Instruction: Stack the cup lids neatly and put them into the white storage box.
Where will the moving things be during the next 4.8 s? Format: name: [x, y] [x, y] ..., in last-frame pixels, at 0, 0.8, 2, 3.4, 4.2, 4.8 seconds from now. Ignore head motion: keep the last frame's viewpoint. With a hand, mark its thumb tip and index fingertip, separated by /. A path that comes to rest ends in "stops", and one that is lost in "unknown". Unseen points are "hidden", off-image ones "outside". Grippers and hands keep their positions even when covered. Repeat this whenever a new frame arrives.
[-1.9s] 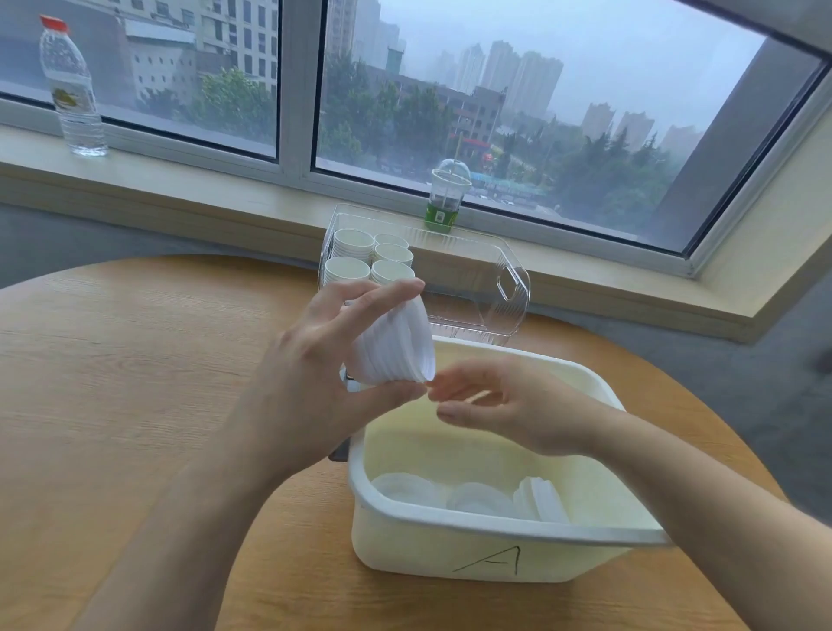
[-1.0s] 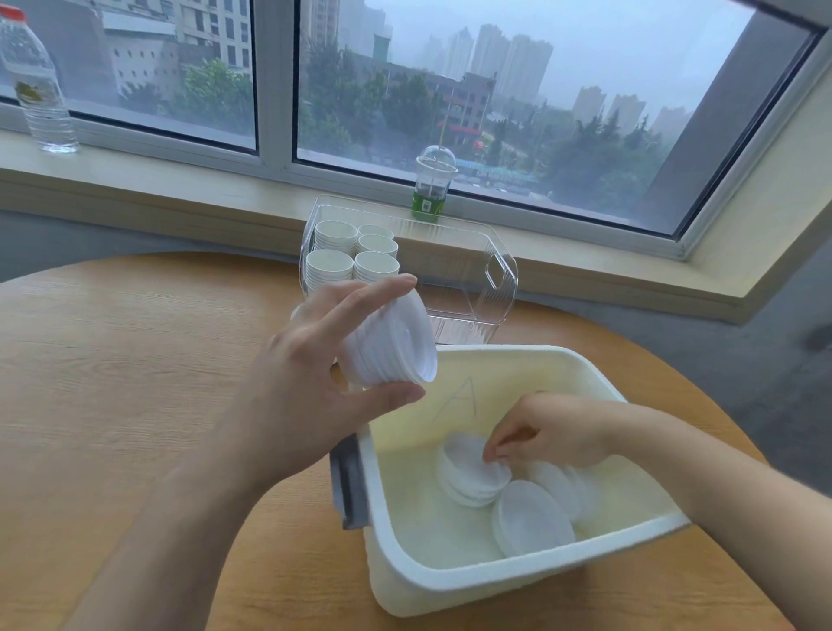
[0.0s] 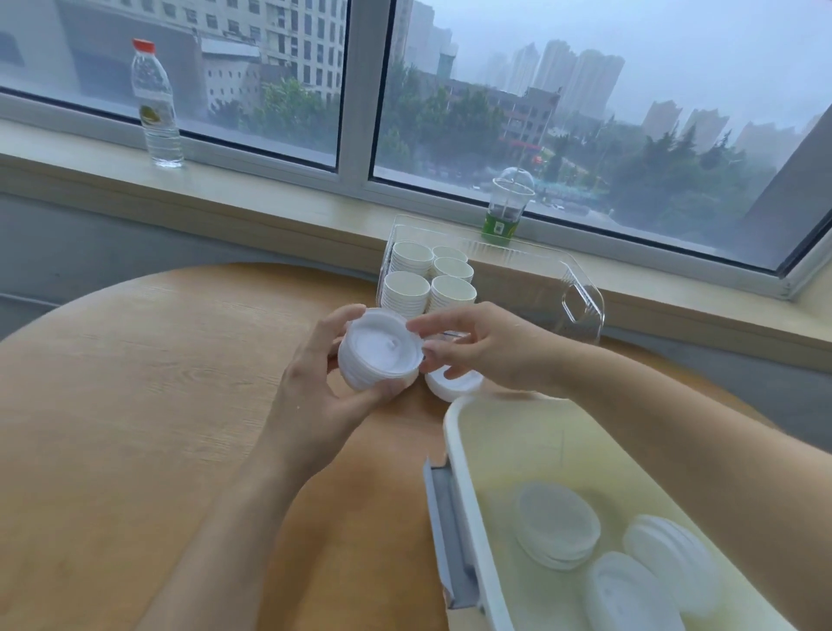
stack of white cup lids: [380, 351] [390, 403] [396, 390] hidden hidden hidden
growing stack of white cup lids: [556, 523] [556, 523] [556, 523] [532, 413] [527, 410] [479, 399]
left hand: [411, 390]/[370, 315] [406, 438]/[383, 362] [421, 398]/[462, 360] [558, 499]/[549, 348] [554, 499]/[556, 344] [502, 464]/[508, 338]
right hand: [425, 345]/[409, 327] [415, 374]/[408, 382] [548, 543]/[482, 469] [543, 450]/[514, 347] [542, 452]/[519, 342] [522, 538]/[478, 454]

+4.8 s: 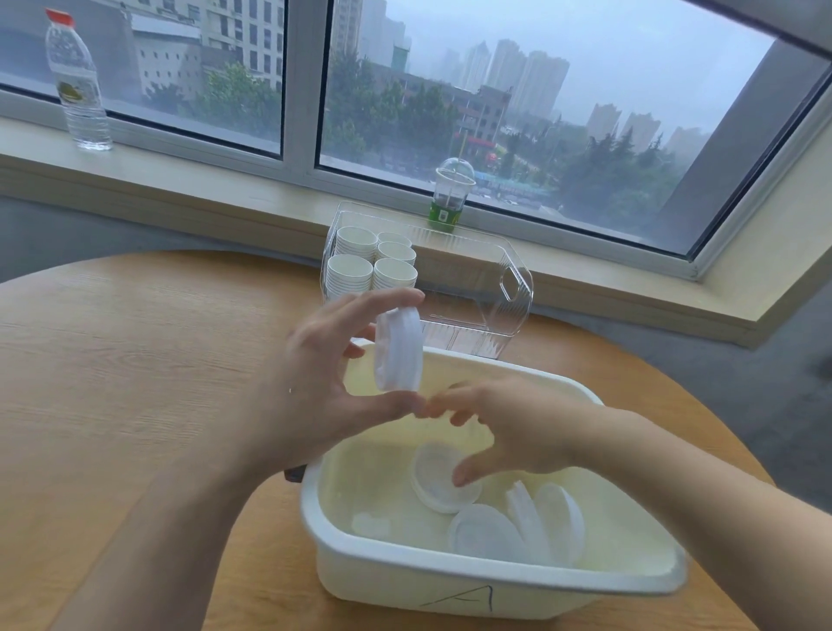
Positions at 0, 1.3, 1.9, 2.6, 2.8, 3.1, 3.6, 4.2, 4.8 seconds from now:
growing stack of white cup lids: [398, 350] [426, 360] [421, 356] [387, 343] [396, 350] [397, 352] [385, 344] [427, 364] [429, 371]
few nested white cup lids: [445, 477] [461, 354] hidden hidden hidden hidden hidden hidden hidden
white cup lid: hidden [426, 476] [426, 476] [426, 476] [426, 476] [423, 479] [434, 423] [456, 366] hidden
left hand: [423, 409]/[425, 298] [440, 426]/[449, 312] [447, 420]/[447, 301] [416, 398]/[415, 291] [420, 406]/[422, 298] [421, 408]/[423, 300] [412, 404]/[414, 295] [447, 425]/[455, 311] [462, 439]/[471, 316]
right hand: [450, 481]/[412, 413] [464, 407]/[453, 305] [438, 395]/[423, 310] [443, 477]/[393, 418] [462, 492]/[387, 442] [462, 495]/[379, 449] [455, 470]/[425, 379] [457, 423]/[445, 322] [448, 410]/[439, 325]

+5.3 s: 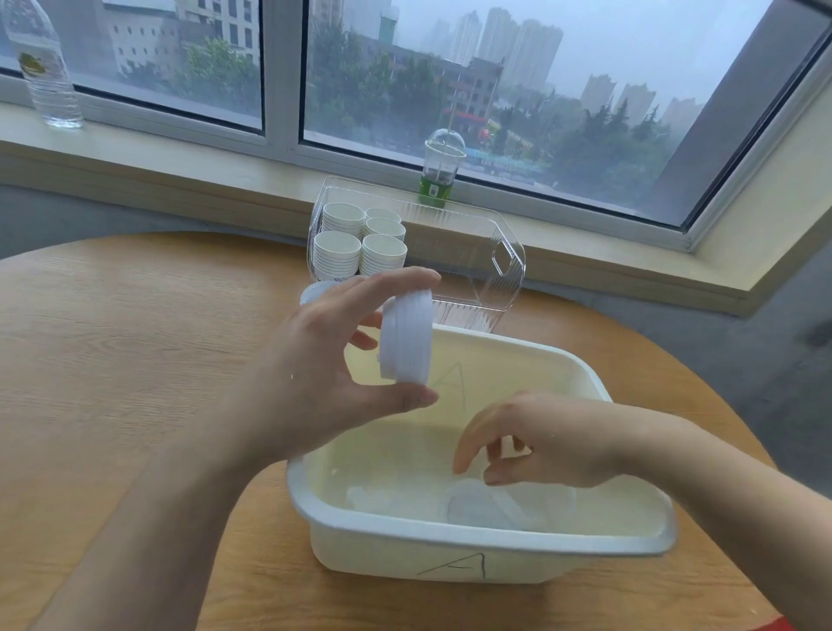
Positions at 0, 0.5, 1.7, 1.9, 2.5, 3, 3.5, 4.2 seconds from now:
growing stack of white cup lids: [406, 337] [403, 332] [387, 325] [407, 331] [421, 338] [405, 339] [379, 326] [374, 323]
few nested white cup lids: [478, 507] [442, 468] [474, 344] [462, 328] [450, 334] hidden hidden hidden
few nested white cup lids: hidden hidden [423, 461] [423, 461] [423, 461] [423, 461] [423, 461] [427, 401]
left hand: [436, 406]/[443, 282] [435, 402]/[440, 281] [420, 395]/[421, 270] [439, 402]/[444, 275] [458, 405]/[456, 277] [438, 397]/[450, 281] [411, 386]/[420, 267] [406, 385]/[414, 266]
right hand: [483, 473]/[457, 472] [459, 441]/[435, 440] [473, 410]/[462, 300] [459, 397]/[458, 281] [437, 404]/[435, 281] [417, 405]/[418, 283] [456, 500]/[394, 418] [450, 447]/[416, 349]

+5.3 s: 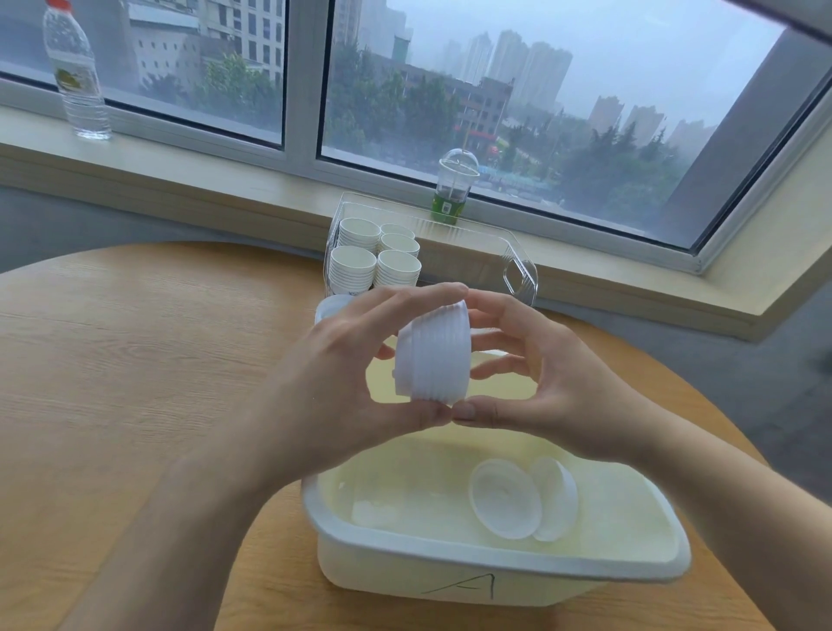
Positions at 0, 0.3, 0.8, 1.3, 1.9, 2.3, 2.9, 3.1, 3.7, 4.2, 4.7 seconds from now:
growing stack of white cup lids: [430, 353] [428, 358] [405, 342] [419, 360] [417, 359] [425, 355] [432, 361] [431, 368] [422, 373] [420, 368] [401, 356]
white cup lid: [504, 498] [504, 498] [504, 498] [499, 499] [473, 471] [479, 348] [457, 361] hidden hidden hidden hidden
white cup lid: [555, 498] [555, 498] [555, 498] [555, 498] [555, 498] [555, 498] [555, 498] [555, 498] [555, 498] [533, 512] [449, 467]
left hand: [456, 416]/[469, 294] [458, 417]/[475, 293] [429, 397]/[442, 281] [439, 414]/[462, 301] [435, 414]/[461, 301] [450, 409]/[462, 295] [454, 430]/[475, 302] [465, 445]/[481, 300] [459, 429]/[475, 311] [458, 426]/[471, 308] [433, 409]/[446, 295]
right hand: [456, 414]/[451, 299] [452, 407]/[448, 306] [498, 524]/[449, 433] [512, 542]/[468, 454] [477, 500]/[451, 420] [481, 388]/[482, 305] [470, 414]/[460, 301] [464, 412]/[454, 306] [524, 465]/[497, 442] [538, 444]/[481, 451] [451, 501]/[410, 427]

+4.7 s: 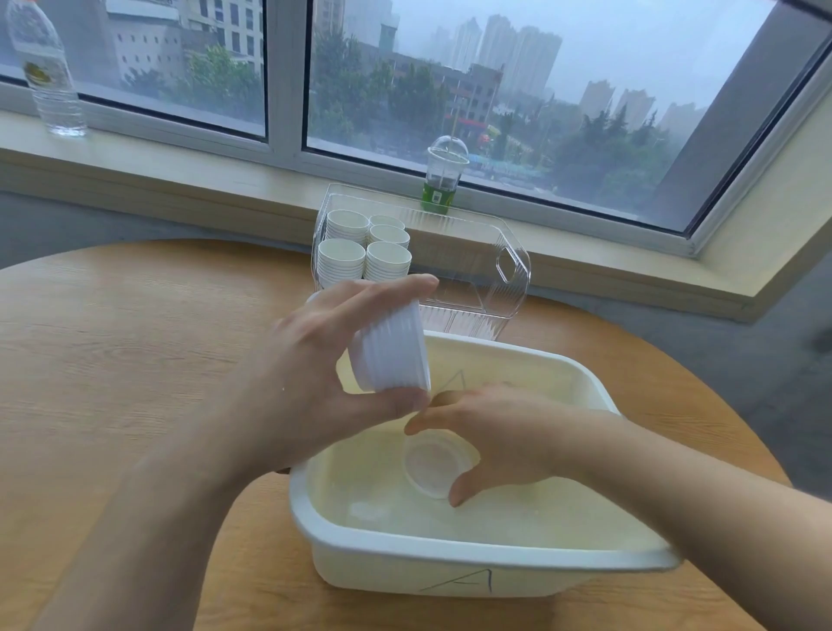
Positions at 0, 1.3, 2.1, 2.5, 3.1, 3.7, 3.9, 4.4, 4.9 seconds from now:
growing stack of white cup lids: [389, 350] [418, 352] [417, 355] [416, 356] [403, 294] [415, 315] [411, 381] [372, 447] [373, 443]
white cup lid: [438, 464] [452, 340] hidden hidden hidden hidden hidden hidden hidden
left hand: [423, 403]/[434, 285] [444, 419]/[458, 296] [443, 424]/[461, 289] [461, 418]/[471, 287] [439, 362]/[394, 228] [388, 315]/[398, 261] [347, 313]/[363, 273] [347, 333]/[368, 305] [346, 333]/[368, 304]
right hand: [447, 495]/[403, 421] [456, 409]/[441, 294] [454, 410]/[438, 289] [447, 403]/[436, 287] [449, 334]/[432, 247] [440, 365]/[436, 273] [434, 420]/[416, 337] [387, 473]/[368, 403] [386, 469]/[374, 398]

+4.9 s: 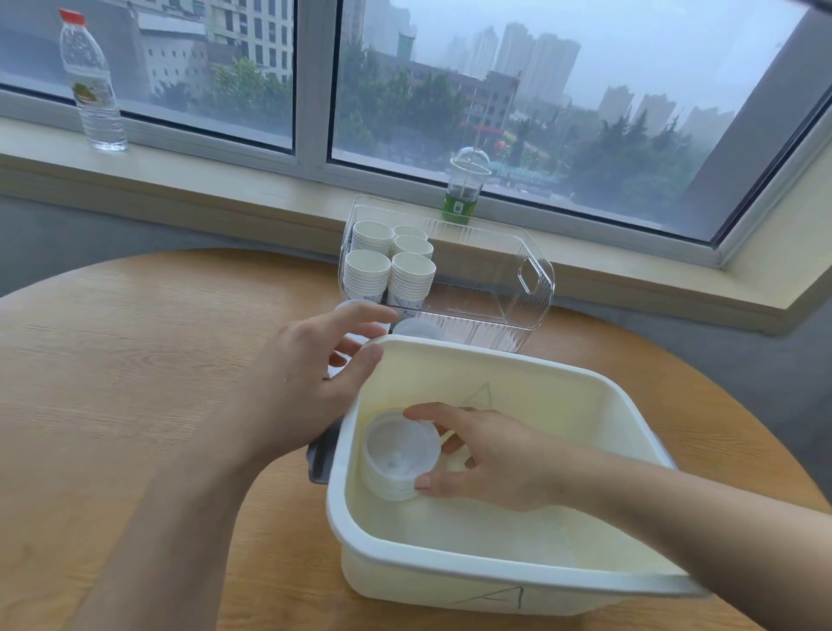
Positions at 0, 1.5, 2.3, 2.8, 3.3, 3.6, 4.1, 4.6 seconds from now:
stack of white cup lids: [343, 360] [357, 343] [377, 282] [447, 296] [518, 420] [503, 461] [494, 482] [486, 477]
growing stack of white cup lids: [400, 454] [408, 484] stops
left hand: [378, 347]/[401, 318] [382, 386]/[357, 308] [407, 329]/[364, 237] [442, 319]/[423, 234] [495, 406]/[495, 335] [465, 391]/[463, 332] [429, 391]/[431, 358] [437, 374]/[429, 359]
right hand: [414, 481]/[401, 409] [405, 346]/[400, 293] [419, 292]/[403, 254] [481, 318]/[454, 248] [551, 440]/[519, 373] [517, 466]/[495, 410] [511, 497]/[491, 437] [508, 474]/[489, 414]

